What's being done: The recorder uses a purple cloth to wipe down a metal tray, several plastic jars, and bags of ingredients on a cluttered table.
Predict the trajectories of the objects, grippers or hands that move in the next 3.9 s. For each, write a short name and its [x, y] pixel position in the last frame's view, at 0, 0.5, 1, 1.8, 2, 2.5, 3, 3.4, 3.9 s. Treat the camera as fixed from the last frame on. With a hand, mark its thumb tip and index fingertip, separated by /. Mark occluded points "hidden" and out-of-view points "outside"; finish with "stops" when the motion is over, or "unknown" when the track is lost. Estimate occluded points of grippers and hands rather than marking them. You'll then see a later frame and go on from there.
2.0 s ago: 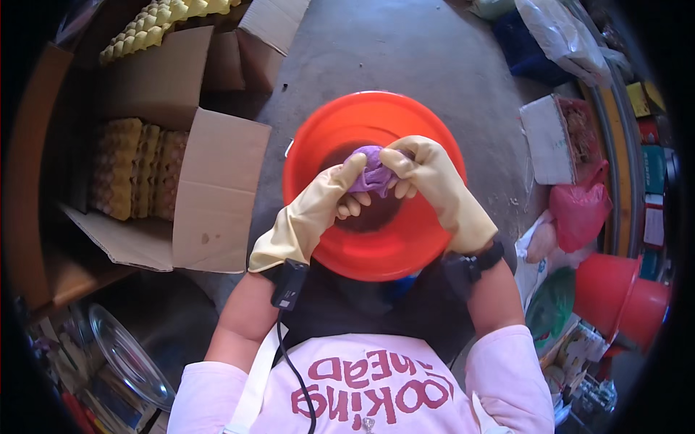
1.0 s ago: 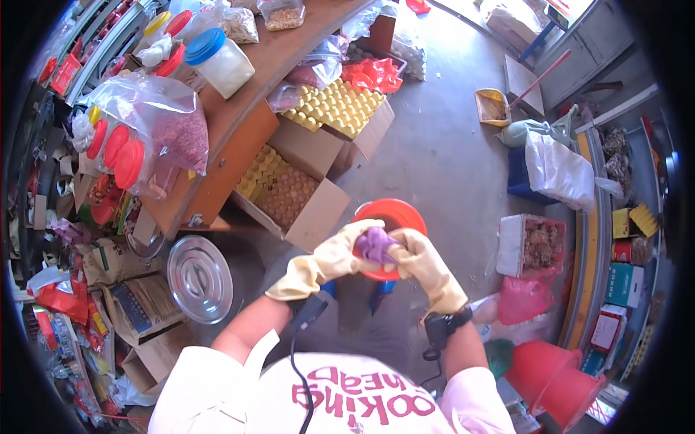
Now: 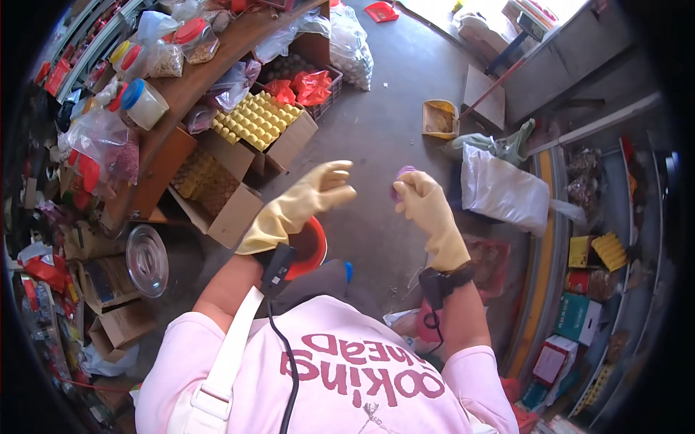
purple cloth: [402, 180] [357, 106] [272, 62] [230, 28] [234, 33] [244, 36] [236, 39] [297, 28] [291, 14]
curved knife with wooden handle: hidden hidden [268, 11] [268, 11] [268, 11] [268, 11] [268, 11] [270, 16] [259, 25]
left hand: [349, 187]/[347, 167] [348, 94]/[351, 92] [266, 34]/[264, 40] [213, 55]/[206, 63] [224, 67]/[209, 72] [232, 80]/[215, 81] [223, 47]/[219, 49] [277, 22]/[272, 29] [266, 31]/[266, 43]
right hand: [397, 184]/[396, 186] [374, 91]/[383, 90] [280, 53]/[281, 55] [237, 31]/[228, 22] [244, 51]/[228, 40] [258, 48]/[244, 45] [253, 46]/[237, 42] [307, 26]/[296, 24] [298, 12]/[291, 13]

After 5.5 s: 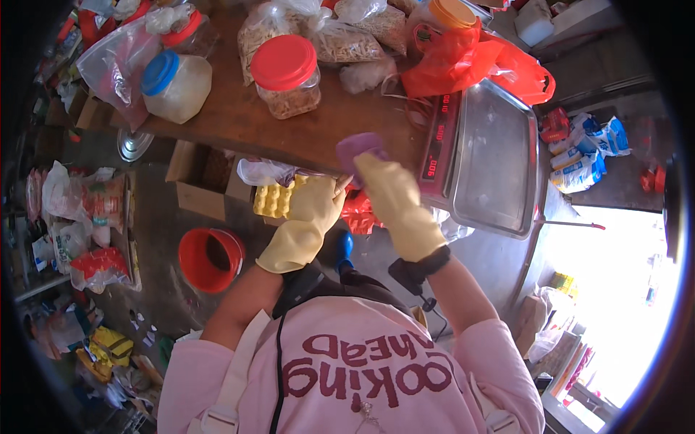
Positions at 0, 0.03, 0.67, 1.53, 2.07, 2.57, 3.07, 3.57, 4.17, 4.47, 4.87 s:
purple cloth: [361, 153] [358, 158] [350, 121] [393, 113] [380, 129] [408, 197] [364, 163] [429, 251] [389, 184] [339, 166] [357, 141]
curved knife with wooden handle: [343, 183] [343, 186] [299, 181] [341, 138] [340, 141] [333, 140] [317, 124] [292, 142] [328, 149] [353, 154] [338, 169]
left hand: [342, 187]/[330, 189] [343, 188]/[331, 190] [310, 202]/[309, 213] [326, 155]/[328, 140] [323, 158]/[327, 142] [321, 156]/[325, 144] [312, 147]/[314, 147] [291, 168]/[296, 169] [327, 179]/[326, 178] [336, 187]/[322, 176] [320, 190]/[312, 183]
right hand: [378, 181]/[369, 164] [372, 187]/[359, 170] [353, 150]/[341, 131] [385, 130]/[391, 111] [383, 148]/[392, 138] [395, 224]/[407, 217] [350, 181]/[353, 158] [432, 243]/[442, 237] [384, 193]/[395, 178] [353, 189]/[343, 170] [371, 161]/[371, 145]

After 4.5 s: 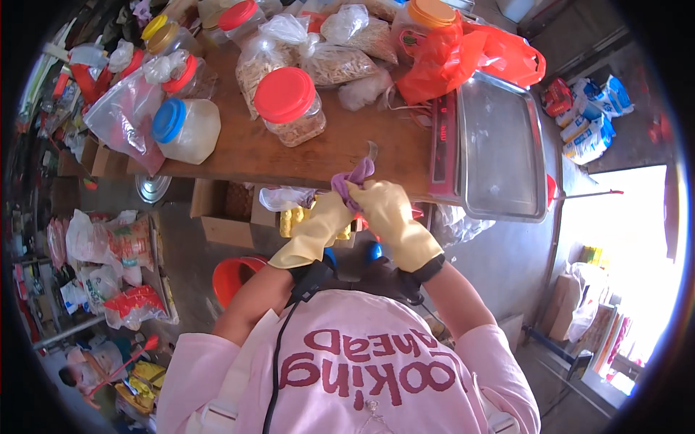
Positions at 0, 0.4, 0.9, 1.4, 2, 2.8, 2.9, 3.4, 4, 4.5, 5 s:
purple cloth: [352, 182] [365, 156] [370, 144] [349, 157] [526, 172] [538, 200] [545, 203] [524, 308] [530, 287] [535, 282] [497, 291]
curved knife with wooden handle: [364, 168] [352, 185] [246, 183] [250, 139] [262, 143] stops
rectangular metal tray: [501, 149] [501, 149] [501, 149] [501, 149] [501, 149] [489, 149] [497, 155] [536, 237] [527, 309] [514, 315] [518, 288]
left hand: [353, 201]/[338, 193] [338, 208]/[330, 201] [256, 205]/[256, 209] [263, 157]/[255, 164] [371, 183]/[371, 189] [449, 171]/[440, 171] [455, 173]/[451, 174] [492, 247]/[490, 228] [514, 290]/[517, 282] [503, 301]/[504, 292] [506, 282]/[498, 276]
right hand: [369, 201]/[356, 185] [381, 172]/[379, 157] [364, 166]/[365, 152] [367, 178]/[365, 153] [531, 187]/[526, 182] [539, 189]/[540, 187] [546, 197]/[545, 194] [523, 304]/[525, 303] [515, 303]/[531, 293] [529, 296]/[539, 285] [489, 307]/[494, 295]

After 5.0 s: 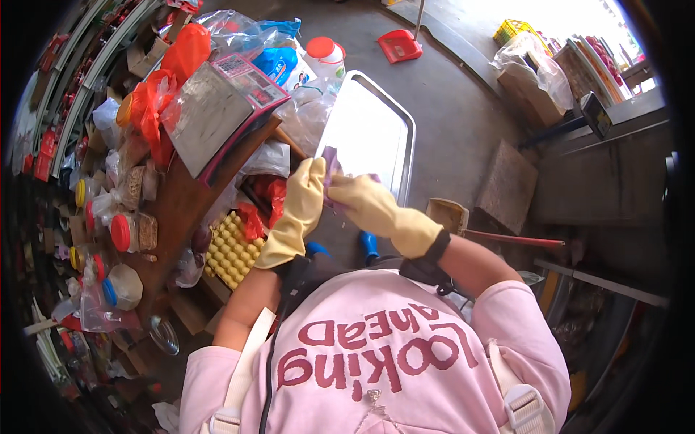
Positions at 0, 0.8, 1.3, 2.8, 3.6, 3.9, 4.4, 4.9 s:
purple cloth: [335, 177] [358, 162] [376, 146] [388, 136] [315, 221] [392, 154] [365, 149] [329, 216]
rectangular metal tray: [366, 146] [362, 148] [356, 174] [349, 167] [330, 164] [319, 168] [311, 179] [299, 143]
left hand: [324, 163]/[324, 165] [316, 181]/[315, 180] [316, 208]/[314, 201] [310, 206]/[305, 196] [277, 199]/[284, 195] [258, 199]/[259, 195] [246, 201]/[250, 196] [240, 184]/[248, 181]
right hand: [349, 195]/[335, 183] [366, 177]/[360, 158] [378, 127]/[377, 125] [374, 139]/[373, 130] [329, 238]/[325, 233] [391, 159]/[388, 157] [375, 164]/[373, 165] [338, 219]/[323, 212]

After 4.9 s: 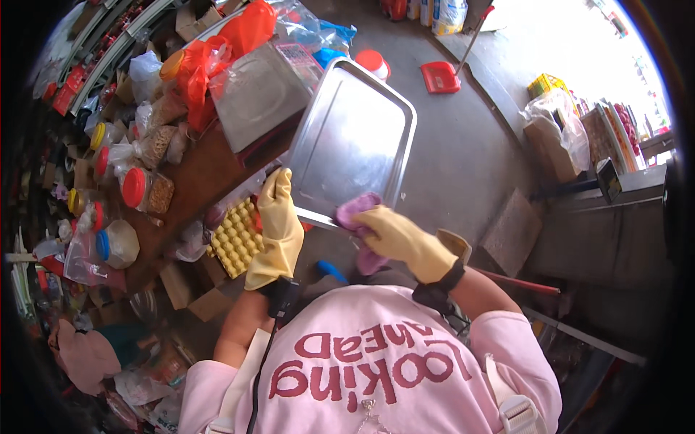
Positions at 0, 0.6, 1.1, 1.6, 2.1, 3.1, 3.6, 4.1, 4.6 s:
purple cloth: [361, 222] [355, 103] [401, 131] [355, 215] [427, 244] [303, 95] [334, 114] [300, 104] [318, 130]
rectangular metal tray: [350, 146] [340, 186] [324, 185] [317, 225] [372, 210] [335, 191] [320, 191] [307, 208] [309, 217]
left hand: [284, 171]/[289, 171] [287, 195]/[286, 186] [249, 208]/[249, 203] [277, 219]/[315, 225] [367, 238]/[375, 232] [323, 252]/[320, 239] [317, 261]/[316, 246] [307, 281]/[303, 266] [310, 284]/[307, 273]
right hand: [368, 228]/[356, 218] [363, 112]/[358, 100] [374, 118]/[375, 109] [361, 228]/[363, 219] [416, 242]/[414, 232] [331, 120]/[324, 95] [332, 135]/[330, 126] [308, 131]/[296, 118] [341, 153]/[326, 140]

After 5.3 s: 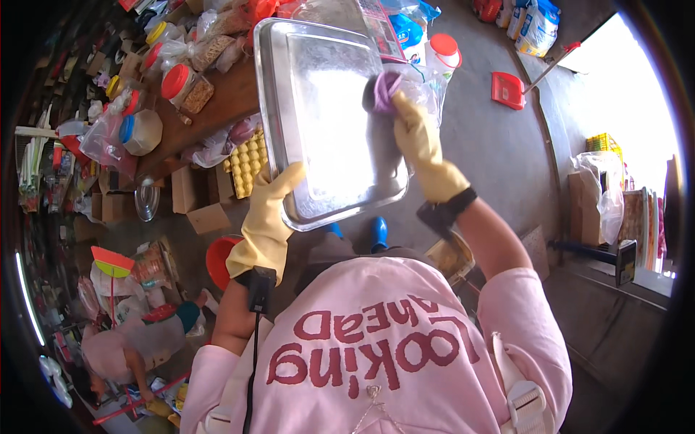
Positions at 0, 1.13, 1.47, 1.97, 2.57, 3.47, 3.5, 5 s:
purple cloth: [384, 92] [307, 154] [332, 118] [227, 164] [335, 16] [329, 5] [309, 19] [366, 46]
rectangular metal tray: [331, 125] [285, 110] [287, 120] [290, 123] [190, 153] [203, 116] [204, 115] [195, 83]
left hand: [301, 169]/[307, 153] [259, 170]/[277, 156] [242, 194]/[261, 183] [247, 189]/[255, 180] [174, 206]/[186, 203] [187, 163]/[199, 157] [187, 161]/[198, 155] [167, 126]/[177, 118]
right hand: [399, 117]/[391, 97] [340, 152]/[326, 129] [361, 129]/[348, 99] [261, 187]/[259, 169] [336, 7]/outside [340, 14]/[335, 12] [331, 25]/[324, 22] [391, 35]/[374, 36]

